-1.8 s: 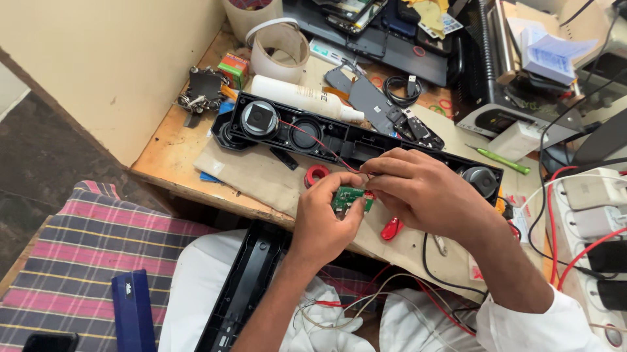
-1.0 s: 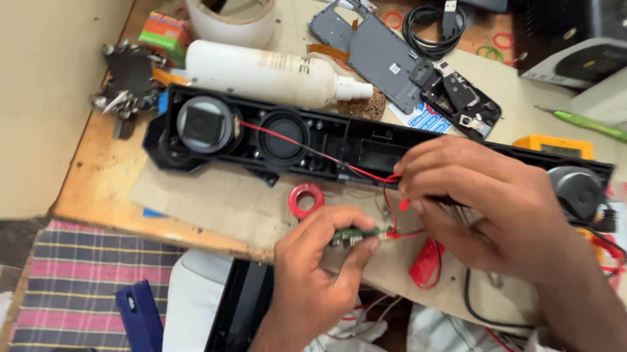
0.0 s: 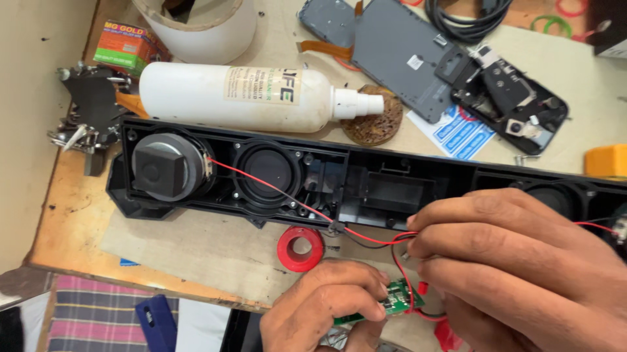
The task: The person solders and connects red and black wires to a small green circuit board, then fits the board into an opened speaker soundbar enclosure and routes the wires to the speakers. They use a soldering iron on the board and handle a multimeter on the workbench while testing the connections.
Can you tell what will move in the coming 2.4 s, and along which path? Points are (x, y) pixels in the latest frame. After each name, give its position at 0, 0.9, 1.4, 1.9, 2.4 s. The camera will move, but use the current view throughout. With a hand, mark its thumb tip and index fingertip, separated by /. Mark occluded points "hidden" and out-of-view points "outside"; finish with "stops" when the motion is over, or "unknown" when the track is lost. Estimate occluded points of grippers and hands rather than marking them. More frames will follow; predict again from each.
small green circuit board: (387, 301) (342, 208) (355, 236) (385, 302) (392, 311)
red and black speaker wire with plug: (318, 214) (308, 229) stops
left hand: (389, 304)/(373, 306) (358, 211)/(350, 206) unknown

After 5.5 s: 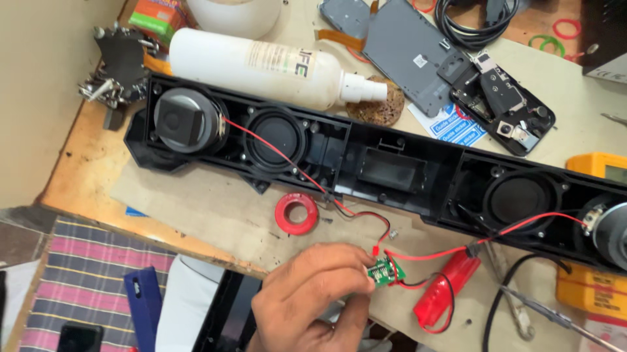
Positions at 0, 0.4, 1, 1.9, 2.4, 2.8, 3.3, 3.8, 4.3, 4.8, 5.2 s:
small green circuit board: (382, 273) (384, 273) (364, 269) (369, 266) (373, 263) (367, 278) (358, 281) (358, 281) (367, 275) (358, 276) (356, 273)
red and black speaker wire with plug: (313, 183) (313, 183) (313, 183) (313, 183) (313, 183) (313, 183) (328, 150) (341, 156) (335, 185) (329, 190) (327, 195)
left hand: (367, 278)/(363, 279) (373, 279)/(373, 278) (351, 279)/(357, 271) (371, 213)/(377, 201) (367, 276)/(366, 265) (383, 280)/(370, 272) (380, 286)/(378, 273) (376, 281)/(372, 266) (378, 279)/(375, 263) (380, 275)/(374, 255) (378, 271)/(373, 246)

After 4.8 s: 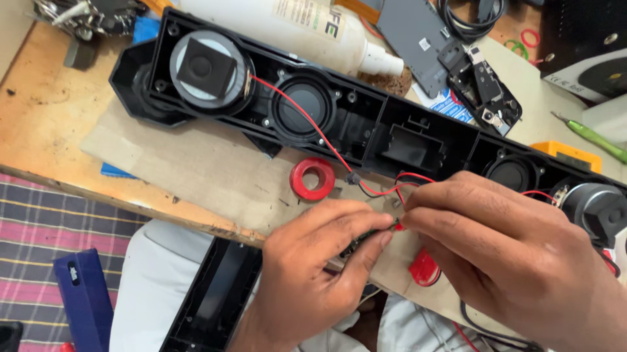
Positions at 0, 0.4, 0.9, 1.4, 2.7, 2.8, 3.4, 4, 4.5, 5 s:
red and black speaker wire with plug: (338, 156) (336, 162) (331, 165) (332, 157) (338, 152) (338, 152) (342, 146) (345, 157) (347, 151) (347, 148)
left hand: (385, 237)/(385, 217) (386, 232)/(384, 208) (385, 232)/(384, 205) (384, 221)/(380, 203) (383, 218)/(384, 201) (384, 217)/(385, 200) (383, 217)/(385, 201) (383, 212)/(381, 195) stops
right hand: (423, 243)/(414, 212) (425, 246)/(401, 211) (429, 248)/(395, 213) (424, 228)/(399, 205) (415, 224)/(395, 205) (415, 223)/(397, 206) (411, 222)/(396, 207) (402, 233)/(403, 212) (399, 225)/(404, 208) (406, 221)/(401, 198)

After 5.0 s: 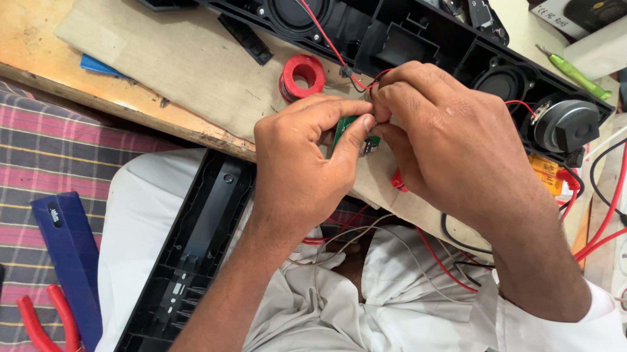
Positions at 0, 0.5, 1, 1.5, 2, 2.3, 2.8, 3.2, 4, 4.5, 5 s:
small green circuit board: (353, 135) (353, 132) (351, 136) (352, 138) (347, 134) (344, 134) (344, 132) (342, 131) (350, 122) (344, 125) (343, 129)
red and black speaker wire with plug: (336, 55) (323, 29) stops
left hand: (367, 118)/(369, 103) (366, 117)/(367, 102) (365, 154)/(365, 84) (361, 165)/(372, 62) (362, 163)/(366, 48) (362, 162)/(365, 48) (363, 161)/(361, 54) (352, 132)/(368, 65) (348, 127)/(371, 46) (349, 125)/(374, 46) (348, 124)/(368, 59)
right hand: (391, 134)/(387, 109) (387, 126)/(396, 99) (377, 131)/(385, 76) (373, 130)/(386, 55) (368, 133)/(374, 20) (366, 136)/(366, 18) (370, 135)/(360, 34) (369, 136)/(375, 19) (364, 133)/(414, 8) (370, 137)/(404, 13) (372, 140)/(400, 23)

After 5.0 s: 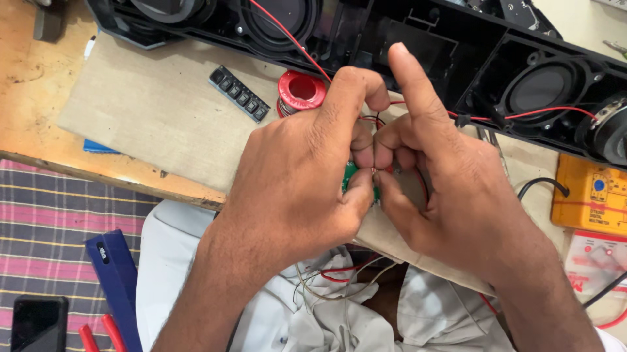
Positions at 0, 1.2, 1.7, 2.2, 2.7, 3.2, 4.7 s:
small green circuit board: (357, 179) (335, 177) (365, 178) stops
black-handled soldering iron: hidden hidden outside outside (521, 217) (519, 222) (525, 234)
left hand: (361, 172)/(377, 102) (343, 177)/(337, 118) (364, 178)/(363, 128) (366, 174)/(368, 121) (371, 172)/(376, 121) (372, 170)/(377, 125) (368, 168)/(369, 130)

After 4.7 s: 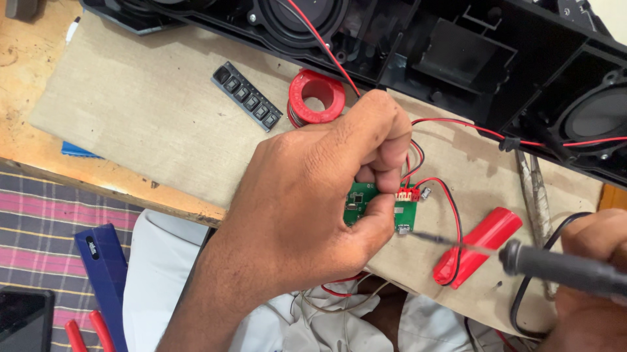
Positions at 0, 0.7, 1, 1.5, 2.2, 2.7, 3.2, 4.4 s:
small green circuit board: (382, 207) (382, 208) (382, 208) (379, 210) (376, 213) (391, 216) (397, 195) (420, 205)
black-handled soldering iron: (544, 264) (585, 229) (586, 230) (621, 88) (458, 90) (528, 143) hidden (508, 150)
left hand: (383, 193)/(391, 153) (378, 196)/(379, 161) (379, 192)/(377, 163) (380, 191)/(368, 169) (386, 201)/(374, 161) (411, 224)/(387, 144) (408, 209)/(409, 181) (422, 224)/(413, 210)
right hand: (592, 273)/(596, 274) (600, 284)/(610, 278) (599, 287)/(610, 279) (572, 276)/(595, 262) (418, 203)/(476, 209) (451, 218)/(543, 265) outside (437, 208)/(515, 243)

